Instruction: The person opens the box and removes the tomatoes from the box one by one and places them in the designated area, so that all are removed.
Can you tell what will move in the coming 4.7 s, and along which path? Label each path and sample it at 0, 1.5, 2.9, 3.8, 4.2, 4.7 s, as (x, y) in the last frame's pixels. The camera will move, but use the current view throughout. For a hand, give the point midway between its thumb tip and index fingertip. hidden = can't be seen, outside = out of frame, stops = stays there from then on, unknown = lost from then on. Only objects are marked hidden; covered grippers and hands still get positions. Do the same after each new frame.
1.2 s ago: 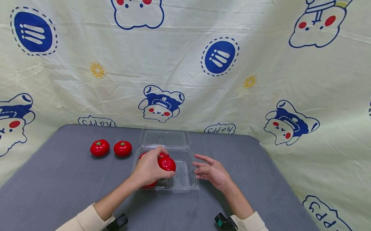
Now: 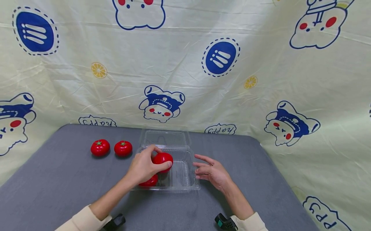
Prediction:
red tomato: (162, 160) (157, 158) (140, 155) (115, 156) (104, 158) (93, 159)
left hand: (172, 158) (167, 159) (153, 153) (128, 154) (117, 156) (104, 157)

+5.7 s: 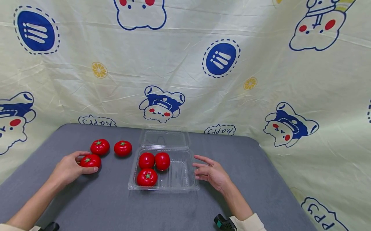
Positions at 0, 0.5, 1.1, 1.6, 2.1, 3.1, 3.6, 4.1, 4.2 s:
left hand: (101, 160) (102, 157) (109, 145) (132, 143) (146, 144) (170, 153) (171, 153) (171, 155) (171, 157)

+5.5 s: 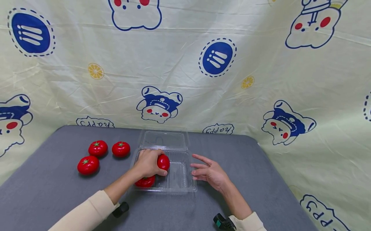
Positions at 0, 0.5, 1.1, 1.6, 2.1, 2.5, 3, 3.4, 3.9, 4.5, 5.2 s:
red tomato: (163, 163) (163, 161) (164, 157) stops
left hand: (172, 163) (173, 161) (174, 157) (174, 155) (174, 155) (174, 156) (172, 156) (174, 157) (175, 154) stops

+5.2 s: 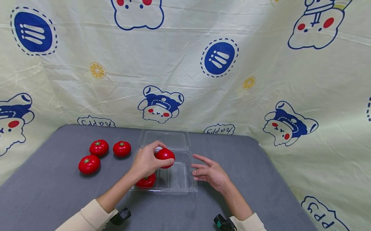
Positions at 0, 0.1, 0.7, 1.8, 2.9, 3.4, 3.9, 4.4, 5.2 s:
red tomato: (165, 158) (165, 158) (163, 158) (163, 159) (156, 155) (147, 152) (134, 148) (119, 150) (115, 161)
left hand: (176, 154) (175, 154) (173, 157) (173, 157) (168, 154) (159, 150) (147, 146) (134, 149) (127, 160)

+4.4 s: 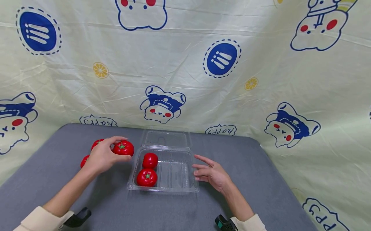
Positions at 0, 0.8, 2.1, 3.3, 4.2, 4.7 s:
red tomato: (123, 150) (118, 160) stops
left hand: (136, 148) (129, 159) (128, 162) (130, 152) (144, 147) (157, 155)

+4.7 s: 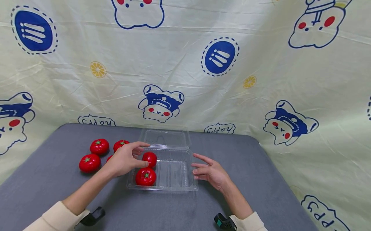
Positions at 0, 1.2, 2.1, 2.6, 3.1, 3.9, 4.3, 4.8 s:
left hand: (156, 154) (157, 172) (156, 176) (156, 178) (157, 180) stops

